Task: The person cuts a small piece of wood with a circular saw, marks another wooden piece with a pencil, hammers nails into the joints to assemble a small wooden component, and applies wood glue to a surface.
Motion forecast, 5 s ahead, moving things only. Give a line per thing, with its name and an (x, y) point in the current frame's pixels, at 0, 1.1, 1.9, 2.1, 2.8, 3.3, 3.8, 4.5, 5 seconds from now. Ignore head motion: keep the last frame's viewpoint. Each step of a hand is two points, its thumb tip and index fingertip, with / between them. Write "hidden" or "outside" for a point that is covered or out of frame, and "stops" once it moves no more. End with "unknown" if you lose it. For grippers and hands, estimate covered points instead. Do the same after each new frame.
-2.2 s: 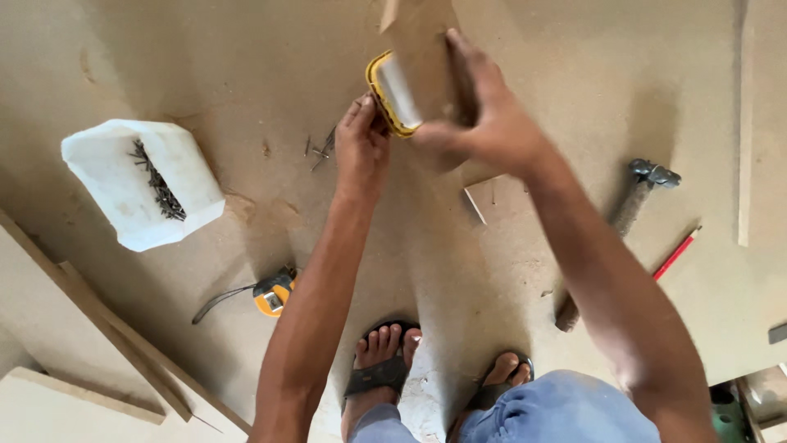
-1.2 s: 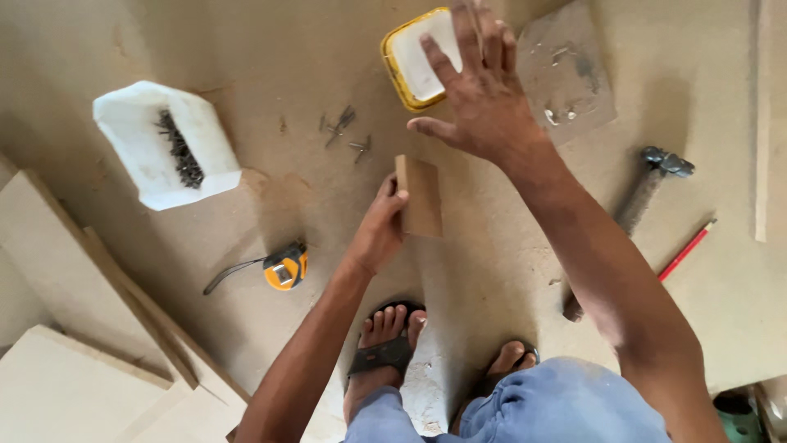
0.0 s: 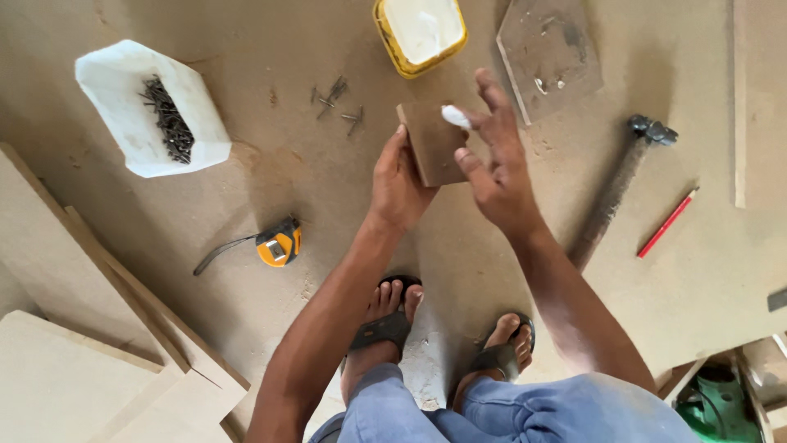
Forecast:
small rectangular wood block: (434, 143) (435, 124) (429, 136) (435, 142) (411, 121) (425, 134) (423, 134) (439, 128) (565, 137)
left hand: (400, 125)/(440, 111) (402, 110)/(444, 95) (387, 120)/(430, 102) (392, 127)/(432, 111) (366, 109)/(407, 82) (379, 119)/(418, 98) (382, 119)/(425, 102) (384, 110)/(425, 89) (487, 93)/(521, 92)
right hand: (464, 151)/(455, 106) (448, 165)/(434, 127) (453, 157)/(456, 100) (443, 157)/(451, 95) (444, 189)/(446, 127) (438, 184)/(443, 112) (418, 193)/(429, 111) (460, 229)/(472, 173) (630, 220)/(655, 195)

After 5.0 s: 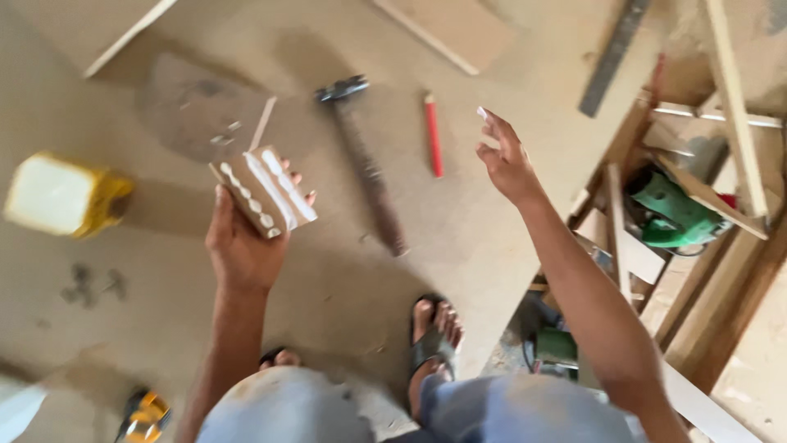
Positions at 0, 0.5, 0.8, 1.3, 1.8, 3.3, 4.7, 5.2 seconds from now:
small rectangular wood block: (263, 192) (366, 183) (364, 181) (313, 167) (380, 105) (503, 116) (496, 124) (493, 124)
left hand: (218, 188)/(260, 156) (341, 164)/(373, 157) (331, 165)/(367, 155) (275, 152)/(317, 137) (387, 77)/(380, 82) (498, 144)/(493, 89) (493, 145)/(479, 101) (477, 158)/(470, 100)
right hand: (478, 148)/(482, 113) (492, 118)/(499, 69) (471, 123)/(484, 76) (487, 134)/(484, 111) (487, 107)/(514, 49) (520, 124)/(525, 106) (515, 124)/(521, 109) unknown

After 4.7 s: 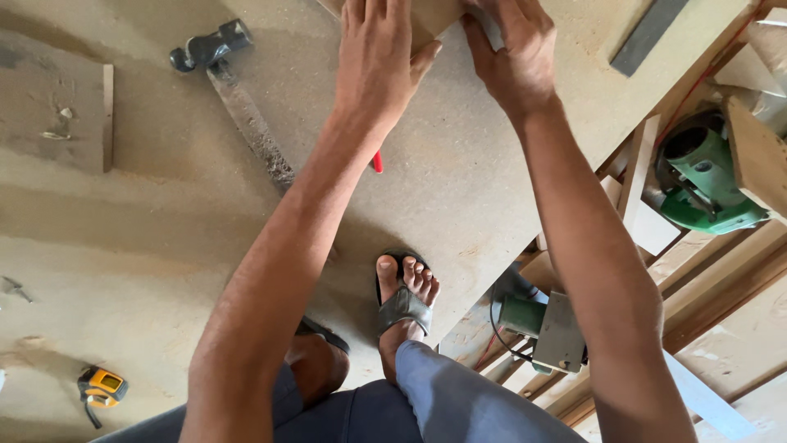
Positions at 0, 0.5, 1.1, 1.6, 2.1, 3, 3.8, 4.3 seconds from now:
small rectangular wood block: (429, 17) (420, 21) (409, 26) (397, 5) (397, 5) (397, 5) (404, 2) (402, 9)
ball-peen hammer: (261, 135) (261, 135) (261, 135) (256, 137) (340, 123) (532, 84) (532, 51) (532, 51)
left hand: (441, 50)/outside (413, 76)/outside (392, 74)/outside (258, 124)/(182, 96) (334, 157)/(327, 84) (398, 76)/(340, 2) (373, 59)/(361, 11) (358, 37)/(354, 6)

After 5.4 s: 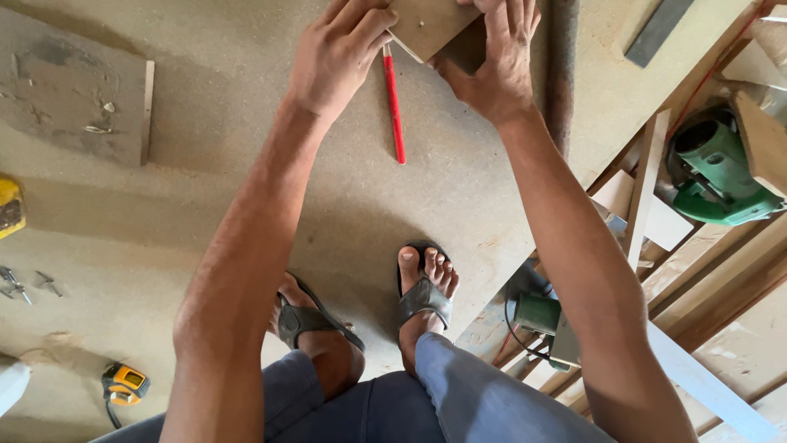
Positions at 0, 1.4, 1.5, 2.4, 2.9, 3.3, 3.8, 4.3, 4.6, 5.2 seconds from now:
small rectangular wood block: (433, 20) (427, 16) (428, 13) outside (439, 2) (437, 2) (438, 4) stops

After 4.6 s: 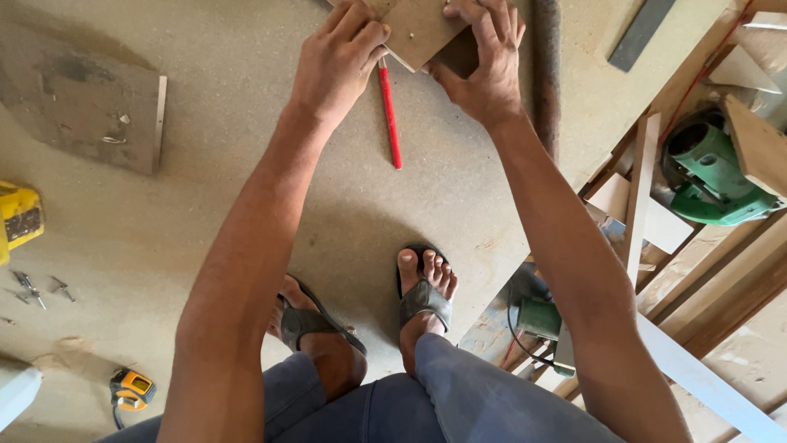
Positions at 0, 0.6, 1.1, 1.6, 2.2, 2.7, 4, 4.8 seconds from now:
ball-peen hammer: (547, 59) (547, 59) (548, 63) (550, 94) (464, 104) (461, 103) (566, 144) (472, 96)
long wood plank: (378, 5) outside outside outside outside outside outside outside
left hand: (390, 47)/(381, 36) (391, 50)/(382, 37) (389, 50)/(381, 36) (383, 47)/(377, 36) (376, 48)/(373, 36) (372, 48)/(371, 39) stops
right hand: (422, 68)/(449, 7) (437, 71)/(469, 9) (530, 116)/(569, 79) (521, 136)/(539, 129) (473, 152)/(492, 133) (473, 144)/(491, 123) (498, 184)/(502, 186) (472, 159)/(483, 150)

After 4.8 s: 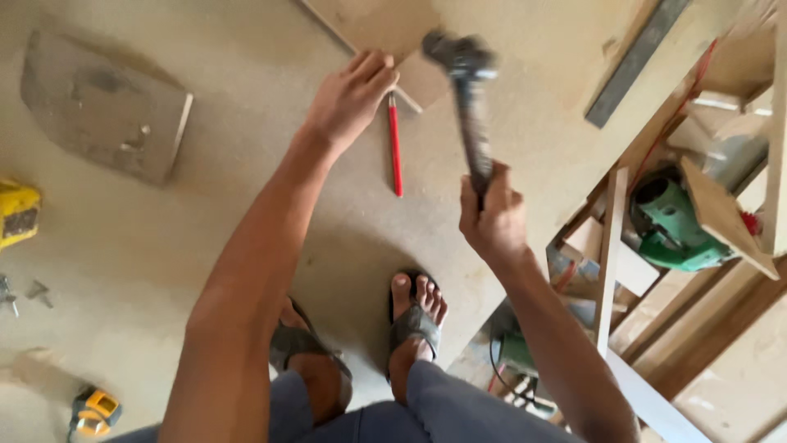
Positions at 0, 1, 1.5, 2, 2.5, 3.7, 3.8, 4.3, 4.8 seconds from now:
small rectangular wood block: (424, 76) (415, 69) (425, 67) (426, 68) (427, 69) (436, 43) (437, 43) (434, 44) (401, 50)
ball-peen hammer: (473, 129) (463, 122) (524, 139) (527, 143) (524, 142) (524, 136) (523, 137) (524, 133) (535, 79)
long wood plank: (373, 22) (362, 33) (367, 38) (370, 42) (374, 45) (347, 10) (344, 9) outside outside
left hand: (382, 83)/(390, 77) (378, 82)/(382, 75) (413, 109)/(395, 30) unknown
right hand: (470, 183)/(480, 176) (465, 168)/(475, 160) (505, 148)/(503, 146) (512, 148)/(505, 146) (509, 152)/(501, 150) (517, 143)/(497, 148) (516, 142)/(497, 147) (516, 138)/(499, 146) (464, 40)/(471, 8)

